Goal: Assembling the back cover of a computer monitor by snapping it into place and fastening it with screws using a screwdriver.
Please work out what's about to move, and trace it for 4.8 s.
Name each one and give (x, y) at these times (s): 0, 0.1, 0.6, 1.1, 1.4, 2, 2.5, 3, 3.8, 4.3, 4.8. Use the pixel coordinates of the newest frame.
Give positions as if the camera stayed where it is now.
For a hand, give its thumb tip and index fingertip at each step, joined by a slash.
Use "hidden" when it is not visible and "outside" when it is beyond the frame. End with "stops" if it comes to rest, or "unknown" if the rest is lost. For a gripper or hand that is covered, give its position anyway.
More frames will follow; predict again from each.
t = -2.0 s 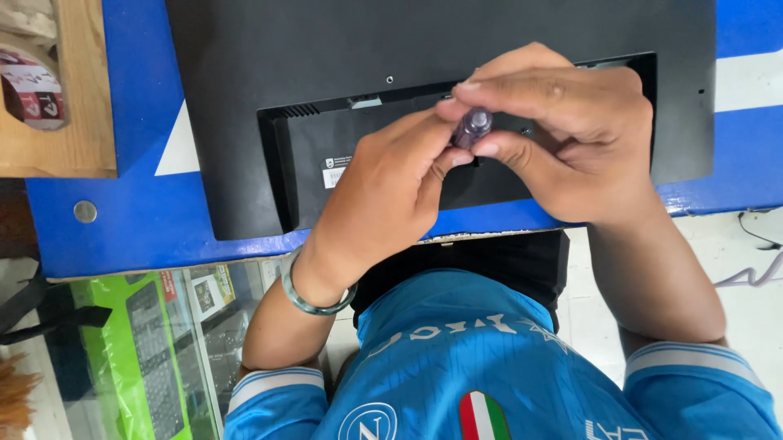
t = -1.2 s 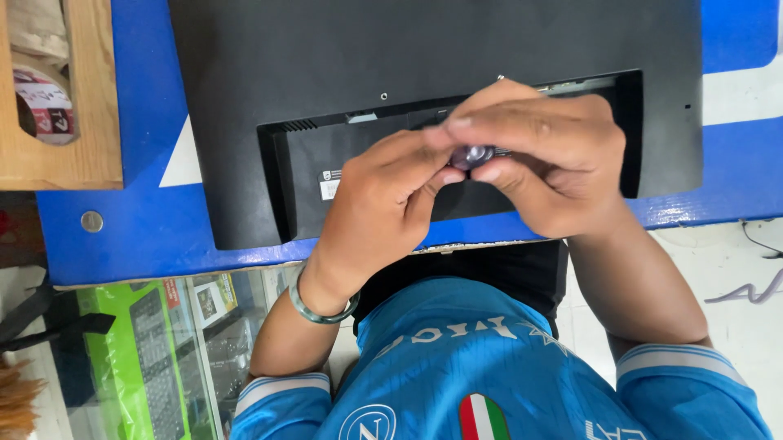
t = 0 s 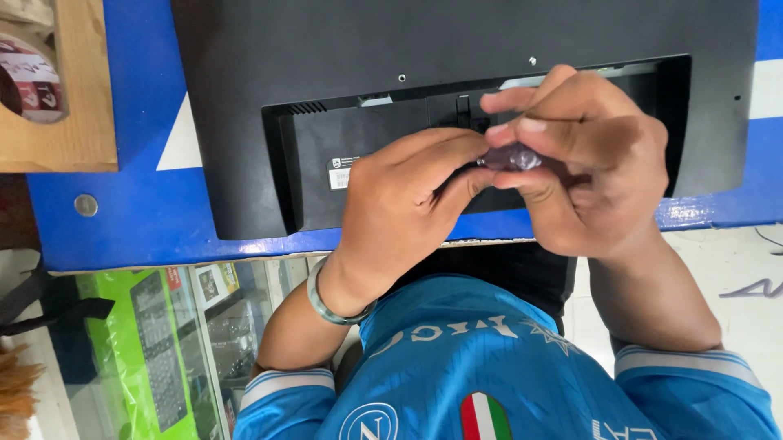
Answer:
screwdriver with clear purple handle and red collar: (502, 159) (503, 159) (502, 165) (510, 170) (757, 144) (706, 172) (675, 203) (655, 230) (618, 136) (575, 120) (557, 122)
small black screw: hidden hidden hidden hidden hidden hidden (535, 202) (519, 209) (508, 151) (490, 133) (486, 135)
left hand: (496, 168)/(493, 146) (489, 163)/(494, 145) (461, 157)/(494, 157) (482, 171)/(502, 169) (512, 174)/(547, 149) (526, 166)/(552, 160) (517, 197)/(533, 193) (500, 207)/(513, 202) (454, 174)/(460, 146) (452, 177)/(454, 151) (452, 176)/(454, 150)
right hand: (506, 172)/(523, 130) (508, 171)/(527, 135) (513, 151)/(480, 144) (521, 179)/(498, 158) outside (778, 187)/outside (756, 223)/outside (719, 251)/(766, 228) (660, 147)/(687, 99) (600, 124)/(619, 83) (579, 127)/(587, 86)

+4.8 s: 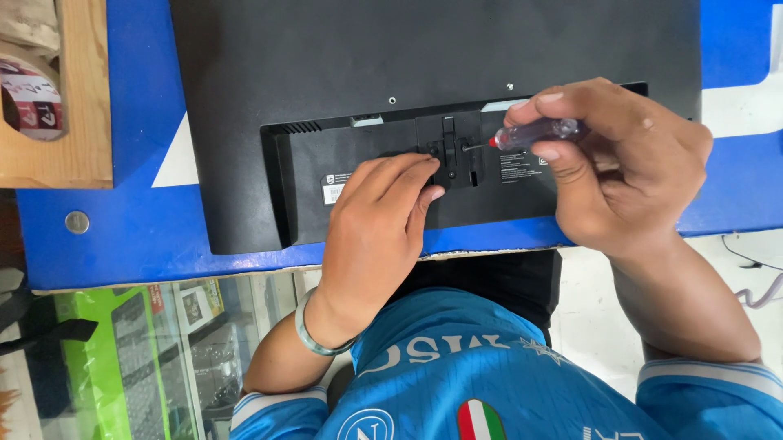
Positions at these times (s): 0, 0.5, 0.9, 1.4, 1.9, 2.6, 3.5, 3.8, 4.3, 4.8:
screwdriver with clear purple handle and red collar: (526, 136) (507, 137) (501, 138) (502, 135) (491, 123) (493, 139) (481, 147) (518, 130) (500, 133) (488, 135)
left hand: (436, 188)/(437, 164) (444, 159)/(456, 136) (486, 149)/(493, 125) (475, 146)/(488, 129) (472, 136)/(484, 118) (483, 141)/(478, 156) (465, 154)/(494, 68) (489, 138)/(503, 118) (502, 155)/(476, 56) (486, 151)/(451, 35)
right hand: (545, 139)/(550, 104) (519, 146)/(511, 110) (508, 148)/(501, 115) (500, 137)/(502, 112) (482, 144)/(497, 87) (519, 148)/(495, 110) (517, 117)/(486, 131) (453, 153)/(538, 114) (463, 140)/(513, 126) (491, 116)/(486, 107)

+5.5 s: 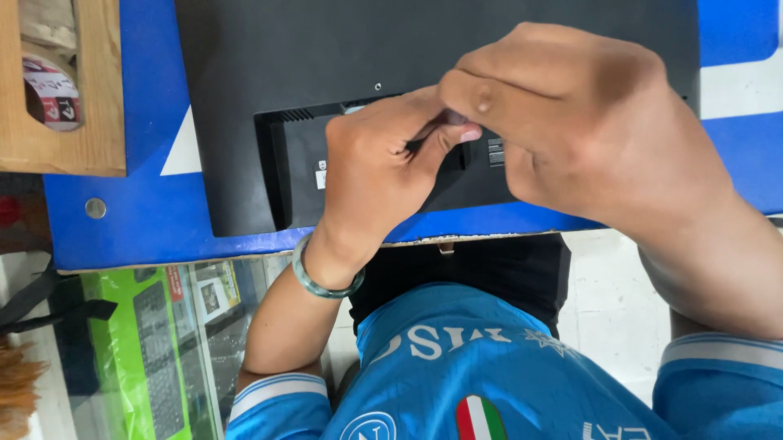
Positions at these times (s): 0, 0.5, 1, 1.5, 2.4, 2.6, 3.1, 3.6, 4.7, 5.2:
screwdriver with clear purple handle and red collar: (455, 119) (521, 107) (688, 116) (586, 165) (528, 142) (478, 141) (460, 126) (435, 124) (426, 140) (422, 137)
small black screw: hidden hidden hidden (465, 179) (432, 153) (419, 156) (409, 140) (405, 139) hidden hidden
left hand: (474, 126)/(471, 118) (488, 142)/(499, 80) (485, 137)/(510, 136) (458, 180)/(471, 163) (369, 157)/(369, 124) (382, 169)/(390, 147) (381, 171)/(390, 148) (382, 172)/(390, 146) (423, 135)/(435, 128) (414, 138)/(433, 134)
right hand: (522, 82)/(459, 103) (535, 118)/(542, 84) (774, 122)/(761, 88) (691, 174)/(657, 138) (598, 140)/(573, 120) (520, 136)/(508, 126) (492, 128)/(483, 116) (450, 131)/(455, 115) (439, 130)/(449, 132) (431, 137)/(454, 133)

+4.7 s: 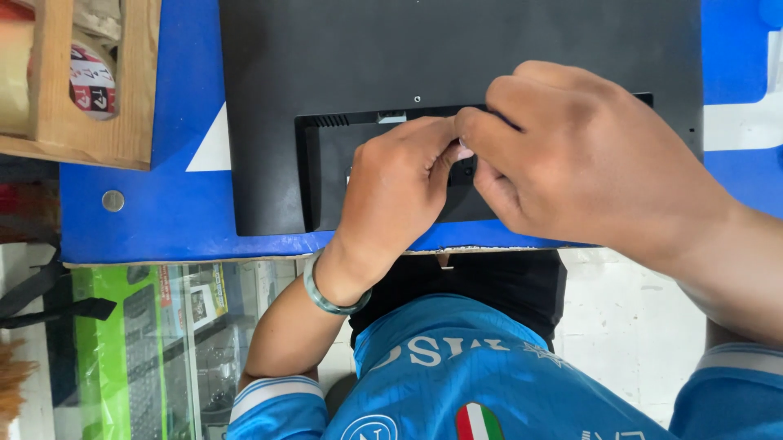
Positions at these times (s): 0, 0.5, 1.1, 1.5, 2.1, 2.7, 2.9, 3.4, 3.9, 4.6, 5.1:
screwdriver with clear purple handle and red collar: (464, 144) (458, 142) (466, 122) (461, 140) (469, 130) (469, 139) stops
left hand: (459, 140)/(471, 134) (449, 143)/(468, 140) (446, 131)/(456, 134) (457, 142)/(466, 147) (463, 139)/(467, 136) (463, 144)/(476, 135) (463, 146)/(481, 138) (466, 144)/(480, 139) (466, 150)/(489, 115) (472, 150)/(486, 137) (472, 150)/(486, 137)
right hand: (480, 135)/(489, 138) (469, 142)/(491, 140) (463, 136)/(463, 92) (509, 132)/(491, 140) (519, 117)/(506, 137) (525, 127)/(516, 146) (516, 130)/(512, 144) (519, 126)/(518, 147) (506, 133)/(500, 134) (508, 132)/(509, 145) (496, 139)/(498, 142)

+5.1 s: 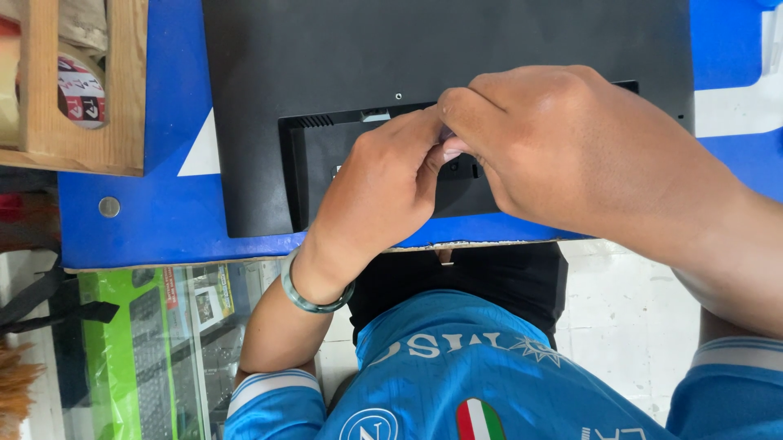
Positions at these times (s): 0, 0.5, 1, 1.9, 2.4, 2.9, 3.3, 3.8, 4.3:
screwdriver with clear purple handle and red collar: (447, 134) (453, 137) (448, 152) (467, 138) (457, 141) (445, 130) (445, 131) (447, 135) (462, 120)
left hand: (449, 147)/(463, 133) (450, 138)/(453, 131) (426, 146)/(464, 129) (445, 143)/(469, 122) (429, 146)/(468, 131) (429, 140)/(455, 123) (421, 141)/(455, 128) (437, 139)/(449, 137) (454, 128)/(461, 116)
right hand: (473, 135)/(474, 137) (465, 146)/(494, 140) (478, 131)/(460, 130) (443, 164)/(503, 132) (495, 110)/(484, 120) (436, 137)/(483, 127) (439, 146)/(473, 121) (460, 148)/(433, 93) (427, 152)/(517, 127)

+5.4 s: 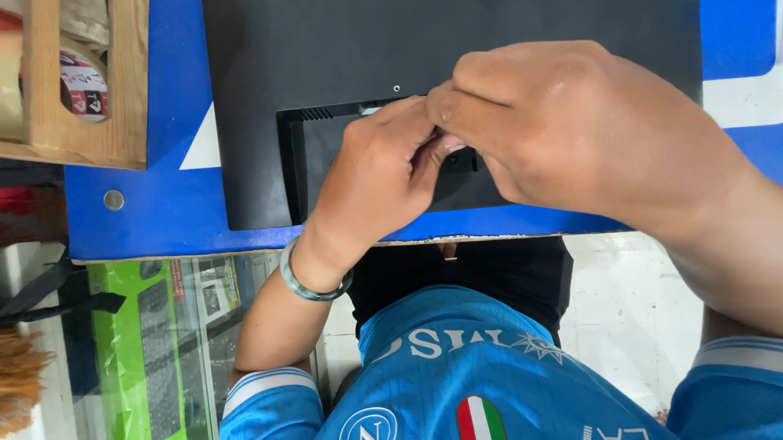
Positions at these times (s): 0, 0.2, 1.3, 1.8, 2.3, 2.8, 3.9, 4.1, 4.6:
screwdriver with clear purple handle and red collar: (440, 131) (436, 134) (436, 116) (433, 115) (452, 108) (441, 118) hidden hidden hidden
left hand: (446, 134)/(457, 122) (458, 138)/(455, 98) (444, 118)/(448, 117) (455, 125)/(407, 41) (459, 124)/(371, 23) (453, 127)/(354, 35) (420, 133)/(405, 51) (425, 130)/(422, 49) (405, 149)/(373, 58)
right hand: (471, 109)/(453, 114) (471, 117)/(488, 132) (463, 92)/(419, 78) (438, 129)/(421, 66) (430, 134)/(478, 93) (410, 142)/(481, 100) (464, 122)/(435, 124) (448, 112)/(448, 122) (412, 156)/(430, 160)

